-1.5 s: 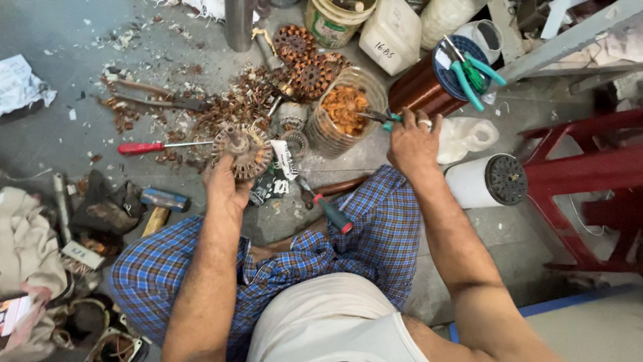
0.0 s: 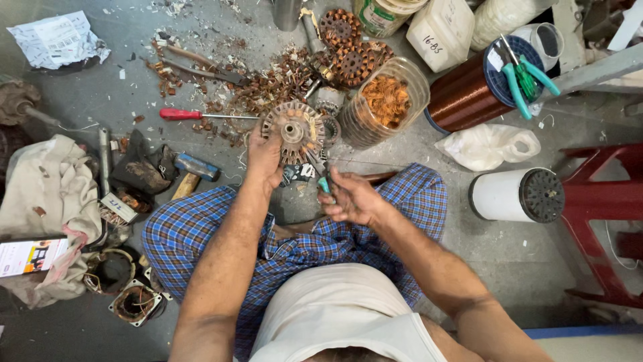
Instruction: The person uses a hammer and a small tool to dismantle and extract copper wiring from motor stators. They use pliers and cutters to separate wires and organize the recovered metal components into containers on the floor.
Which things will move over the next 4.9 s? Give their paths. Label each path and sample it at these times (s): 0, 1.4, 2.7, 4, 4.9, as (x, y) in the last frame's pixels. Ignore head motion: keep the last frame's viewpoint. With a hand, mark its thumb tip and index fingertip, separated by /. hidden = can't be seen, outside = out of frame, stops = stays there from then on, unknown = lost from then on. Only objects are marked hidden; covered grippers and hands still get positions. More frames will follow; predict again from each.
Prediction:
teal-handled pliers: (320, 176) (334, 155) (353, 176) (333, 158) (321, 176)
left hand: (281, 124)/(265, 116) (270, 117)/(251, 122) (278, 120)/(255, 117) (278, 121)/(253, 120) (288, 121)/(287, 111)
right hand: (336, 167)/(329, 191) (338, 164)/(346, 173) (342, 182)/(355, 187) (335, 169)/(342, 177) (329, 168)/(317, 187)

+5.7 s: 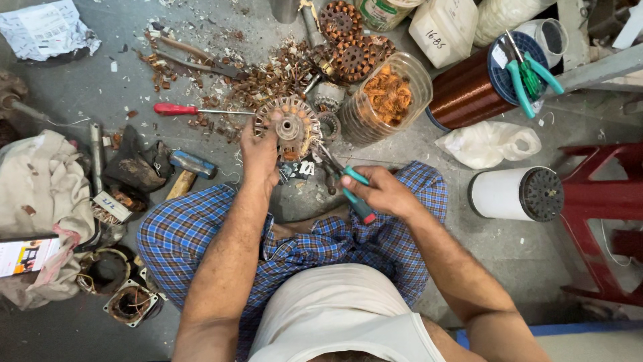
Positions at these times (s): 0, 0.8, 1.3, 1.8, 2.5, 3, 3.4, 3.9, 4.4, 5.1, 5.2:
teal-handled pliers: (341, 169) (356, 170) (433, 113) (432, 112) (349, 157) (336, 160) (328, 169) (326, 167) (425, 115) (333, 161) (328, 161)
copper wire coil: (290, 154) (335, 140) (427, 96) hidden hidden hidden hidden hidden hidden hidden hidden
left hand: (277, 120)/(250, 119) (273, 135)/(251, 132) (272, 124)/(254, 121) (280, 121)/(252, 121) (272, 119)/(248, 118) (280, 118)/(253, 113) (283, 118)/(256, 110) (279, 124)/(263, 124) (270, 122)/(248, 114) (268, 119)/(245, 120) (271, 120)/(246, 120)
right hand: (343, 182)/(343, 189) (348, 175)/(351, 175) (441, 132)/(443, 124) (443, 131)/(444, 127) (353, 172)/(349, 173) (339, 175)/(345, 176) (328, 171)/(329, 184) (323, 177)/(325, 189) (418, 123)/(426, 118) (333, 174)/(339, 181) (330, 174)/(335, 180)

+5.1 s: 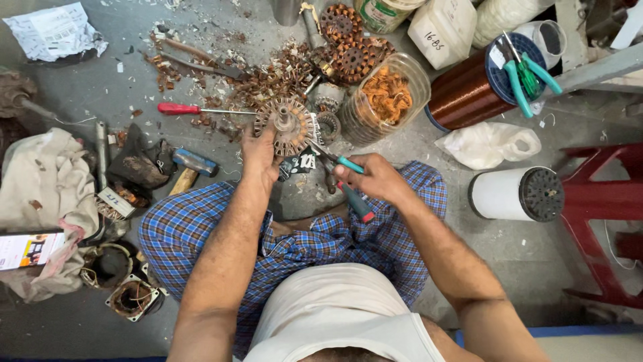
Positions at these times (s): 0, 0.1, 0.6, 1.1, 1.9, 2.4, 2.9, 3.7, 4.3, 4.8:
round slotted motor stator with shaft: (283, 127) (285, 127) (291, 127) (289, 125) (275, 129) (272, 124) (281, 123) (283, 124) (292, 131) (299, 135)
teal-handled pliers: (337, 160) (332, 160) (327, 166) (320, 168) (340, 187) (436, 114) (337, 153) (334, 155) (326, 168) (320, 183)
left hand: (274, 119)/(252, 121) (276, 120)/(252, 121) (282, 119)/(256, 119) (276, 116)/(267, 116) (268, 113)/(240, 118) (266, 121)/(237, 124) (272, 116)/(246, 120) (275, 114)/(249, 115) (286, 116)/(256, 112) (298, 139)/(276, 118)
right hand: (336, 172)/(343, 180) (334, 172)/(338, 178) (321, 171)/(330, 182) (313, 179)/(320, 188) (332, 196)/(341, 188) (442, 137)/(447, 123) (335, 164)/(343, 174) (336, 165)/(345, 175) (327, 166)/(325, 184) (335, 180)/(329, 217)

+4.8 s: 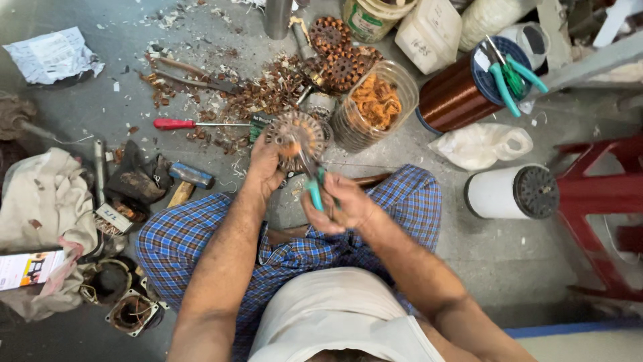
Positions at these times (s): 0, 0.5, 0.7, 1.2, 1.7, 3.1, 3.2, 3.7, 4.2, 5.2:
round slotted motor stator with shaft: (294, 140) (282, 131) (275, 130) (282, 130) (290, 131) (272, 135) (269, 133) (282, 130) (289, 132) (279, 130)
teal-handled pliers: (313, 183) (424, 113) (407, 124) (333, 158) (325, 164) (413, 120) (395, 126) (330, 160) (319, 172) (377, 143)
left hand: (293, 143)/(272, 125) (275, 132)/(264, 118) (271, 126)/(261, 117) (273, 123)/(250, 125) (282, 125)/(257, 122) (268, 125)/(256, 117) (264, 127)/(256, 118) (275, 123)/(250, 129) (281, 125)/(261, 124) (268, 125)/(263, 115)
right hand: (328, 180)/(325, 216) (435, 131)/(436, 119) (404, 141)/(409, 138) (333, 165)/(342, 175) (322, 162)/(326, 177) (417, 139)/(424, 127) (388, 144)/(392, 142) (331, 167)/(338, 173) (327, 167)/(324, 189) (372, 157)/(372, 160)

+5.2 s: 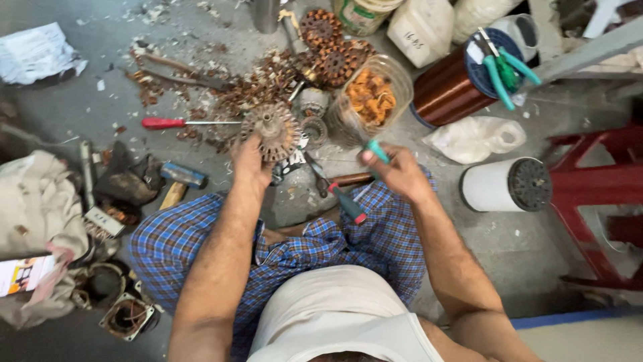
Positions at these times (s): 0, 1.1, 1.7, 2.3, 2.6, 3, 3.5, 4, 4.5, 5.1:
round slotted motor stator with shaft: (270, 132) (288, 138) (268, 135) (272, 136) (272, 135) (279, 137) (281, 136) (291, 137) (264, 136) (272, 138)
teal-handled pliers: (370, 144) (311, 178) (307, 189) (409, 119) (341, 160) (327, 164) (320, 171) (319, 181) (410, 109) (329, 164)
copper wire coil: hidden (295, 155) (284, 178) (384, 102) hidden hidden hidden hidden hidden hidden
copper wire coil: hidden hidden hidden hidden hidden hidden hidden (301, 153) (411, 72) hidden
left hand: (260, 126)/(254, 117) (279, 130)/(263, 124) (259, 120)/(245, 122) (262, 131)/(257, 122) (262, 131)/(252, 127) (273, 128)/(246, 131) (275, 123)/(249, 119) (283, 135)/(265, 126) (254, 129)/(238, 127) (261, 123)/(251, 124)
right hand: (365, 158)/(365, 161) (319, 181)/(317, 198) (312, 198)/(319, 190) (414, 143)/(419, 133) (345, 172)/(346, 172) (330, 176)/(338, 182) (315, 181)/(320, 193) (319, 179)/(313, 202) (400, 125)/(403, 118) (333, 176)/(337, 179)

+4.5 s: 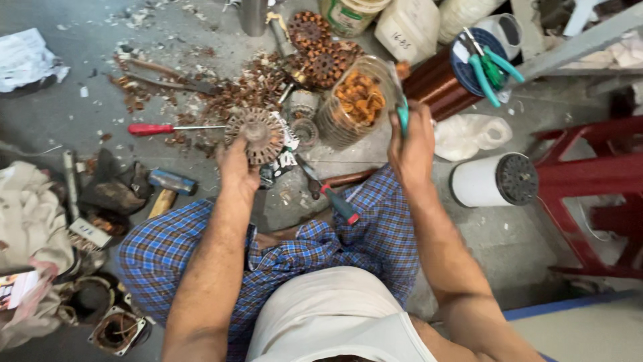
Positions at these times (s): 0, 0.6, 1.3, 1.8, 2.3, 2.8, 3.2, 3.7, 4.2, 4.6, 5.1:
round slotted motor stator with shaft: (255, 136) (263, 138) (272, 142) (279, 141) (281, 144) (268, 138) (268, 139) (270, 142) (278, 141) (269, 139) (250, 134)
teal-handled pliers: (402, 107) (322, 164) (322, 164) (314, 171) (314, 177) (405, 106) (375, 136) (319, 168) (309, 177) (324, 152) (391, 116)
copper wire coil: hidden hidden hidden (289, 156) (345, 119) (411, 74) hidden hidden hidden hidden hidden
left hand: (245, 130)/(228, 127) (251, 123)/(242, 124) (269, 130)/(239, 132) (273, 132)/(249, 130) (274, 129)/(259, 126) (259, 133)/(242, 134) (258, 127)/(252, 119) (266, 125)/(237, 128) (274, 129)/(244, 129) (259, 126)/(262, 126) (225, 116)/(228, 110)
right hand: (392, 123)/(395, 116) (326, 176)/(330, 179) (322, 175)/(332, 177) (311, 173)/(314, 184) (310, 187)/(320, 193) (392, 117)/(397, 109) (371, 152)/(377, 149) (321, 178)/(330, 185) (315, 172)/(314, 191) (343, 158)/(331, 183) (392, 136)/(396, 123)

